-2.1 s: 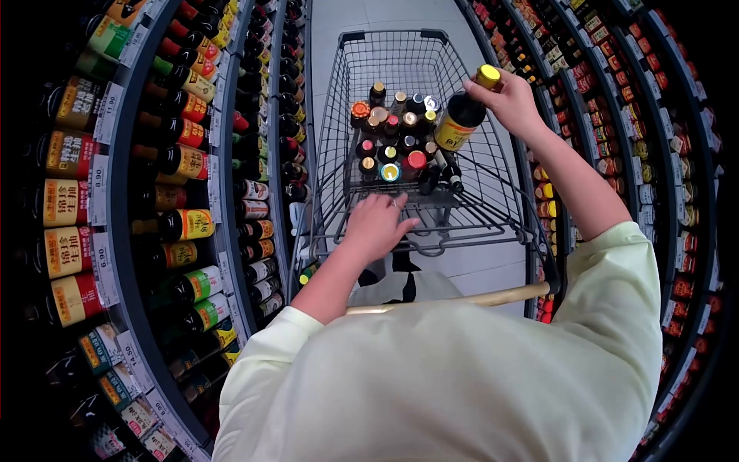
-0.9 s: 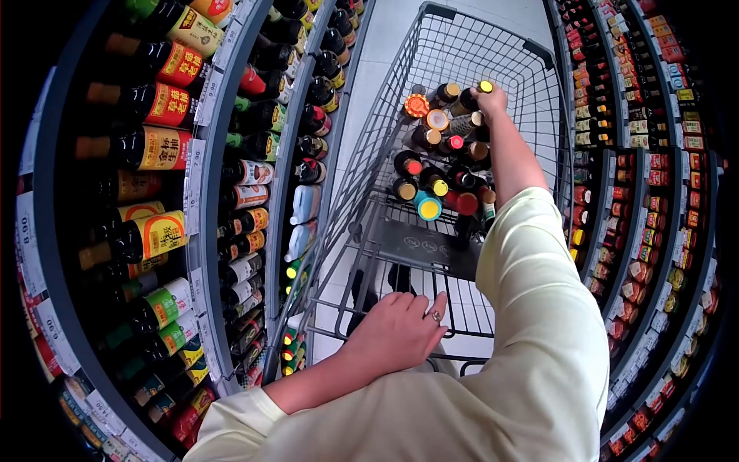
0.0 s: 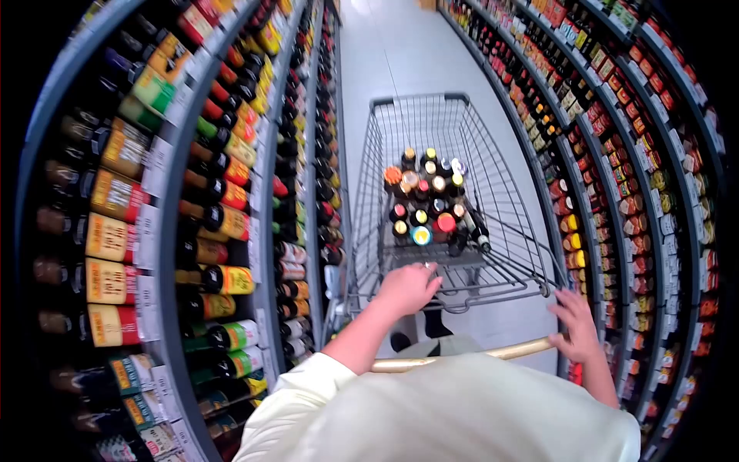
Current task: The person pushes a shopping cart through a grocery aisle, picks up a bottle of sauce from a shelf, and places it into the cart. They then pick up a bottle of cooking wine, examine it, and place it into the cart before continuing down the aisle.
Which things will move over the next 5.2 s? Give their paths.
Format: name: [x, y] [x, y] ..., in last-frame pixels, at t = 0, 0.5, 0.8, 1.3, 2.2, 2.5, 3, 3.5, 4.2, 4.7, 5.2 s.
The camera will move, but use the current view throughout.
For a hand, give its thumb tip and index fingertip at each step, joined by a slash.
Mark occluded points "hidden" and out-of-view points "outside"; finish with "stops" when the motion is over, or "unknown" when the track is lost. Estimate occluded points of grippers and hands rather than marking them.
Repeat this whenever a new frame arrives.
gray wire shopping cart: [433, 231] [430, 235] [422, 231] [414, 218] [393, 160] [383, 125] [375, 93] [378, 69] [375, 41] [369, 23] [370, 10]
left hand: [439, 281]/[433, 267] [381, 369]/[363, 338] [373, 360]/[356, 350] [356, 328]/[351, 317] [332, 237]/[331, 234] [327, 199]/[327, 189] [321, 145]/[321, 139] [325, 111]/[324, 104] [328, 65]/[328, 63] [334, 40]/[334, 38] [339, 19]/[340, 16]
right hand: [550, 339]/[553, 311] [554, 334]/[554, 322] [555, 328]/[551, 314] [550, 298]/[544, 281] [528, 205]/[519, 188] [517, 169]/[509, 157] [500, 123]/[492, 112] [489, 88]/[480, 80] [467, 51]/[460, 46] [454, 26]/[448, 23] [445, 10]/[441, 7]

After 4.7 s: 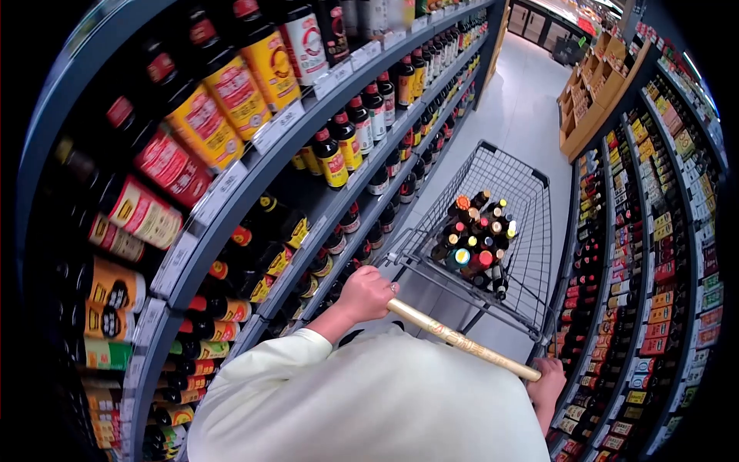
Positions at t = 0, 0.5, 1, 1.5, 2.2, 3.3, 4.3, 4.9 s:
gray wire shopping cart: [473, 252] [496, 214] [514, 186] [517, 165] [521, 140] [517, 111] stops
tall dark bottle with gold-topped cap and white label: hidden hidden hidden hidden hidden [458, 36] [449, 48] [496, 41]
left hand: [388, 297]/[392, 292] [436, 234]/[441, 230] [468, 186]/[472, 182] [483, 156]/[486, 153] [493, 123]/[496, 122] [500, 102]/[500, 96] [455, 74]/[433, 62] [481, 71]/[471, 48]
right hand: [535, 375]/[537, 363] [564, 317]/[566, 305] [583, 264]/[582, 253] [589, 228]/[587, 219] [588, 185]/[587, 181] [534, 104]/[534, 101] [435, 43]/[436, 40] [504, 42]/[507, 39]

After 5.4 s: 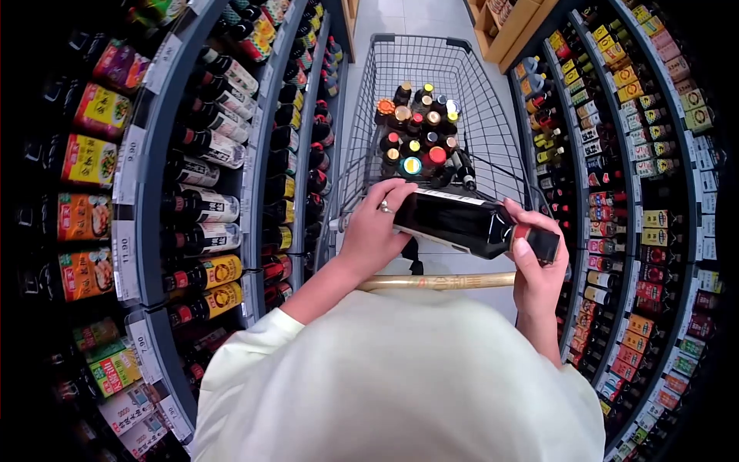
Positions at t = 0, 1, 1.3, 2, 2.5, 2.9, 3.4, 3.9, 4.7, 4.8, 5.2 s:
gray wire shopping cart: [427, 162] [419, 161] [415, 157] [428, 147] [415, 138] [416, 135] [418, 130] [420, 137] [416, 141] [420, 138] [435, 120]
tall dark bottle with gold-topped cap and white label: [468, 224] [478, 90] [444, 79] [469, 61] [436, 78] [434, 83] [437, 69] stops
left hand: [409, 225]/[412, 185] [448, 213]/[437, 198] [447, 217]/[438, 201] [447, 215]/[441, 196] [444, 217]/[438, 198] [446, 210]/[439, 192] [446, 207]/[440, 192] [446, 196]/[439, 184] [347, 246]/[353, 238] [348, 235]/[351, 235] [353, 190]/[354, 189]
right hand: [511, 243]/[520, 212] [499, 82]/[502, 80] [475, 63]/[475, 63] [471, 55]/[476, 55] [429, 75]/[437, 76] [428, 83]/[435, 82] [462, 97]/[463, 93] [525, 261]/[534, 243] [544, 247]/[545, 234] [547, 241]/[545, 225] [550, 206]/[545, 188]

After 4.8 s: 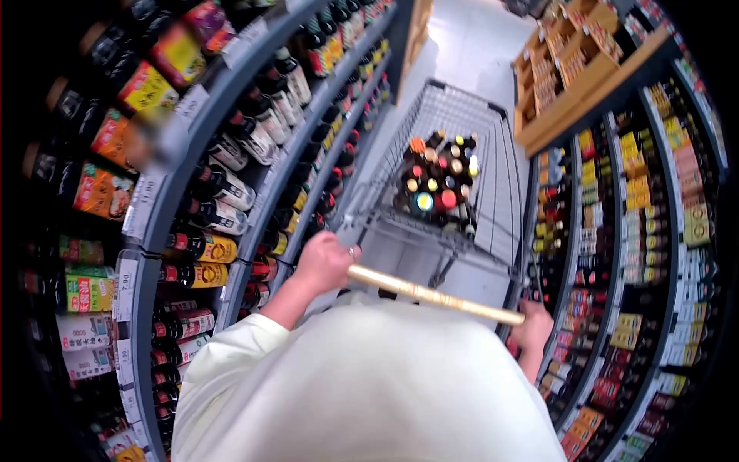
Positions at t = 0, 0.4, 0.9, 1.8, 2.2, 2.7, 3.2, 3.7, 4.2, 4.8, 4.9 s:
gray wire shopping cart: [435, 199] [458, 188] [465, 156] [467, 96] [478, 85] [489, 75] [504, 74] [493, 73] [494, 68] stops
left hand: [347, 262]/[350, 263] [364, 225]/[367, 225] [376, 184]/[380, 182] [391, 117]/[397, 115] [408, 100]/[412, 97] [433, 91]/[436, 86] [449, 81]/[451, 78] [441, 78]/[446, 75] [433, 75]/[438, 73] [425, 60]/[431, 59] [425, 57]/[431, 56]
right hand: [519, 320]/[521, 305] [530, 289]/[531, 273] [534, 257]/[533, 241] [534, 201]/[536, 192] [543, 187]/[544, 176] [555, 168]/[556, 160] [564, 159]/[562, 150] [557, 158]/[557, 155] [548, 154]/[552, 156] [534, 152]/[535, 151] [530, 152]/[531, 153]

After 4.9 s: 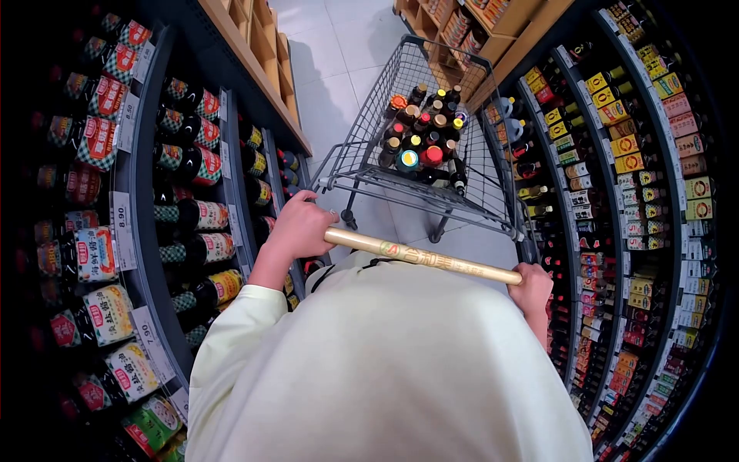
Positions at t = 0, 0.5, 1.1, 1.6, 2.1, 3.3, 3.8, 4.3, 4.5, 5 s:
gray wire shopping cart: [421, 155] [441, 146] [486, 144] [488, 141] [482, 149] [496, 195] [511, 233] [547, 231] [556, 224] [575, 186]
left hand: [328, 242]/[333, 226] [324, 213]/[324, 191] [350, 190]/[353, 171] [346, 175]/[356, 157] [341, 154]/[358, 144] [419, 117]/[424, 115] [464, 133]/[468, 132] [517, 150]/[521, 153] [529, 149]/[533, 152] [560, 135]/[564, 137]
right hand: [514, 277]/[516, 277] [492, 290]/[497, 290] [509, 276]/[515, 278] [494, 285]/[500, 288] [455, 309]/[462, 311] [375, 318]/[378, 325] [369, 337]/[385, 339] [452, 267]/[450, 275] [471, 241]/[469, 249] [488, 185]/[485, 193]

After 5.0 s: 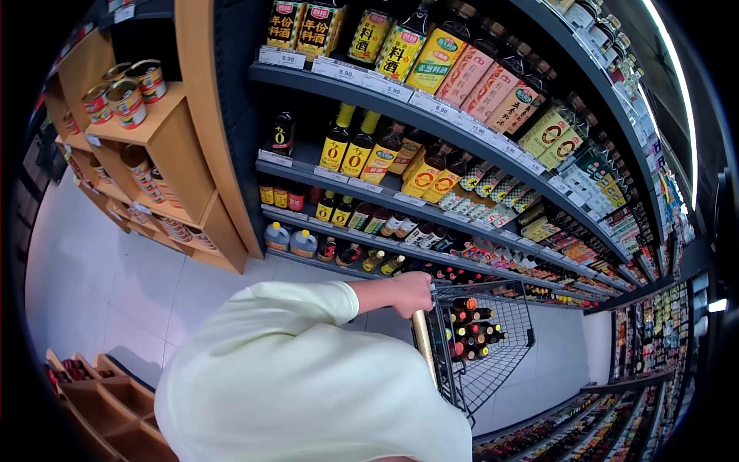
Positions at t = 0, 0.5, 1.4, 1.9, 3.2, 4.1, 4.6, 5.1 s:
gray wire shopping cart: [468, 341] [437, 312] [369, 318] [338, 325] [317, 337] [320, 355] [331, 355] [335, 354]
left hand: [409, 313]/[414, 310] [382, 273]/[387, 272] [318, 257]/[323, 255] [273, 270]/[279, 268] [229, 280]/[234, 285] [234, 277]/[242, 283] [233, 276]/[239, 283] [247, 273]/[250, 277]
right hand: [423, 418]/[428, 422] [403, 426]/[409, 434] [330, 429]/[335, 437] [289, 446]/[291, 451] [228, 440]/[237, 443] [235, 444]/[250, 445] [236, 441]/[252, 445] [248, 441]/[261, 446]

